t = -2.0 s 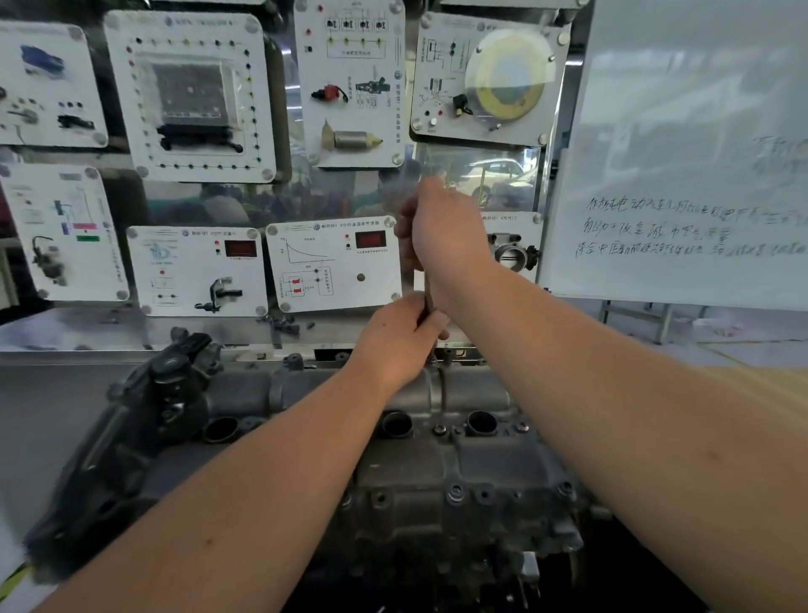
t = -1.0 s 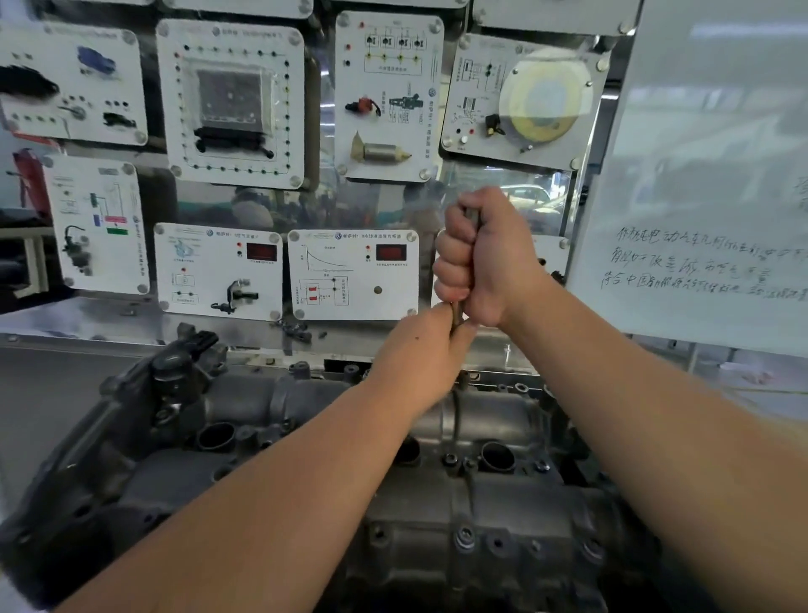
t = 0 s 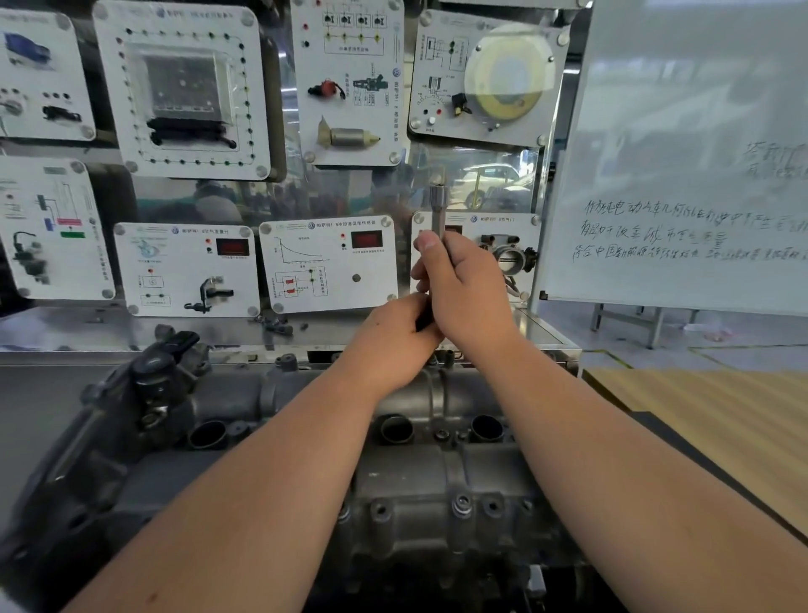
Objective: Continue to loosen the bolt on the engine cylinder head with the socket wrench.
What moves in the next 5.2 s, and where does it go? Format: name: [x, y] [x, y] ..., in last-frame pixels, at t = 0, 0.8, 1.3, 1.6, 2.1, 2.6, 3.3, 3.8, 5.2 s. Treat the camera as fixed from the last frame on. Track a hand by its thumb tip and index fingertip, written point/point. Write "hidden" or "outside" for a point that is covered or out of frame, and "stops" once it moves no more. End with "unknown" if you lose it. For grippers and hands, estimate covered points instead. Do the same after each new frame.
metal socket wrench extension bar: [434, 263] [440, 265] [441, 262] [440, 261] [440, 259] [443, 260] [447, 264] [451, 265] [440, 263]
left hand: [440, 322]/[442, 329] [444, 316]/[441, 319] [444, 315]/[449, 310] [441, 313]/[451, 310] [440, 315]/[449, 326] [444, 316]/[452, 322] [445, 315]/[453, 327] [445, 322]/[451, 328] [441, 308]/[441, 327]
right hand: [426, 234]/[419, 271] [426, 238]/[429, 251] [428, 241]/[431, 247] [429, 238]/[424, 238] [423, 237]/[430, 233] [429, 237]/[436, 230] [435, 239]/[433, 264] [433, 233]/[428, 250] [439, 231]/[429, 258]

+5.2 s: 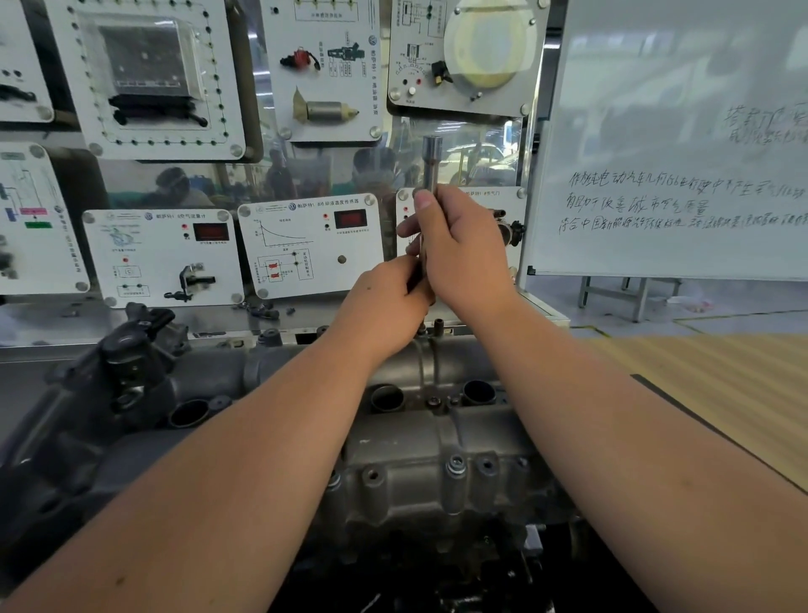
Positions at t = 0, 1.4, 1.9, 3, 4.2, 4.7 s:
left hand: [428, 275]/[429, 295] [442, 308]/[441, 271] [444, 303]/[439, 274] [445, 301]/[440, 271] [430, 271]/[433, 279] [433, 271]/[439, 269]

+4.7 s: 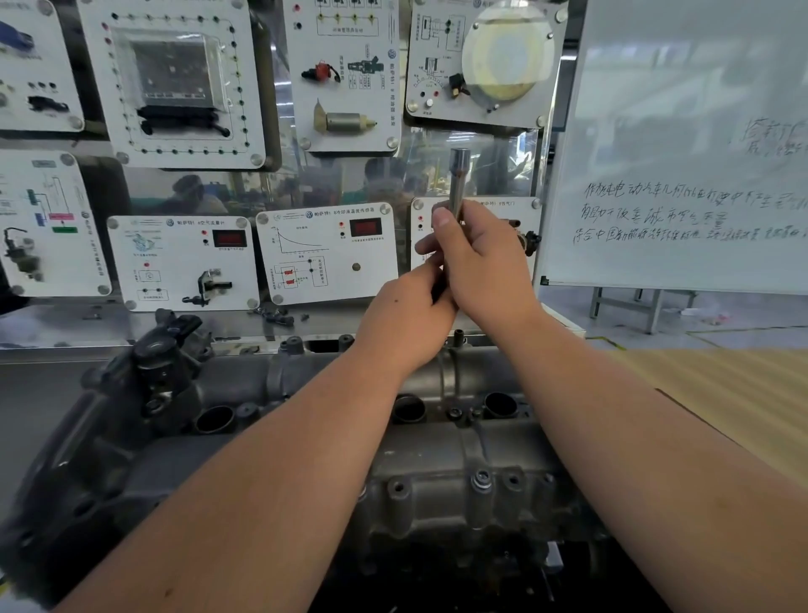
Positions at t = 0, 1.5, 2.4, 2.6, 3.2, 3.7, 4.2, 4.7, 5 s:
left hand: [454, 282]/[460, 280] [456, 282]/[452, 298] [455, 279]/[451, 292] [452, 280]/[456, 282] [454, 278]/[458, 274] [453, 278]/[457, 274] [455, 280]/[462, 272] [453, 280]/[461, 279] [451, 282]/[452, 286]
right hand: [439, 210]/[435, 235] [444, 214]/[444, 229] [443, 209]/[439, 226] [436, 212]/[436, 213] [434, 214]/[436, 213] [438, 214]/[435, 219] [442, 210]/[439, 212] [442, 208]/[434, 227] [435, 208]/[451, 190]

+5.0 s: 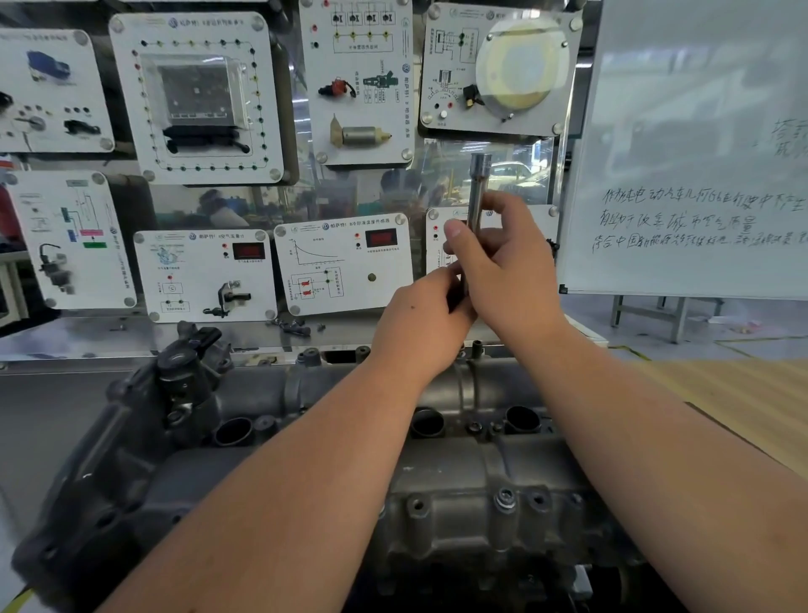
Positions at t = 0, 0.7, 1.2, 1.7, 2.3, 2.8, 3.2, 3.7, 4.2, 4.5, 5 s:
left hand: [469, 292]/[470, 297] [469, 285]/[473, 298] [471, 289]/[473, 301] [472, 292]/[474, 294] [473, 298]/[482, 287] [470, 294]/[465, 307] [471, 291]/[468, 300] [471, 293]/[466, 304] [472, 291]/[473, 292] [471, 292]/[467, 311] [469, 292]/[466, 316]
right hand: [452, 219]/[468, 200] [462, 218]/[456, 233] [466, 217]/[455, 232] [460, 211]/[455, 224] [452, 218]/[454, 225] [458, 214]/[470, 198] [460, 212]/[456, 219] [457, 215]/[453, 224] [457, 214]/[458, 213] [465, 212]/[459, 225] [466, 213]/[462, 230]

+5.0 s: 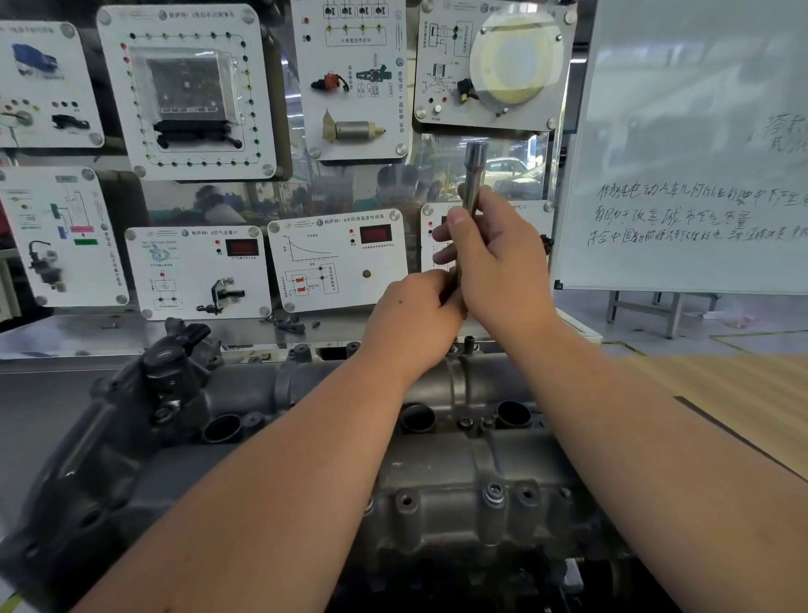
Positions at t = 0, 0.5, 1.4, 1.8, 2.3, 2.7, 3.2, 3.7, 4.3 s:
left hand: [460, 287]/[458, 311] [460, 291]/[458, 310] [461, 292]/[469, 293] [464, 288]/[464, 301] [462, 294]/[466, 315] [465, 288]/[461, 310] [461, 279]/[457, 307] stops
right hand: [456, 207]/[452, 225] [457, 205]/[448, 216] [450, 210]/[439, 226] [457, 211]/[451, 233] [454, 209]/[448, 232] [458, 208]/[450, 221] [462, 211]/[452, 228] [461, 209]/[449, 231] [449, 213]/[455, 185]

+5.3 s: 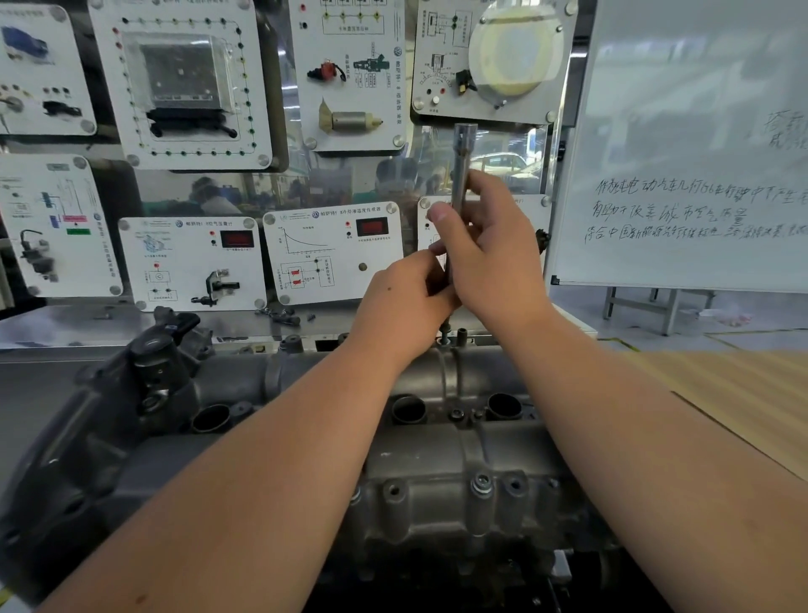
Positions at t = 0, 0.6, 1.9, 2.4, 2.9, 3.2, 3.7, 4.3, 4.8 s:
left hand: [455, 285]/[453, 287] [456, 278]/[452, 290] [458, 275]/[458, 263] [455, 277]/[448, 281] [456, 279]/[443, 287] [457, 273]/[452, 287] stops
right hand: [436, 205]/[446, 179] [448, 200]/[438, 223] [426, 211]/[444, 187] [437, 205]/[446, 181] [439, 197]/[447, 179] [451, 189]/[452, 174] [451, 185]/[460, 164] [449, 190]/[444, 198] [458, 185]/[451, 185]

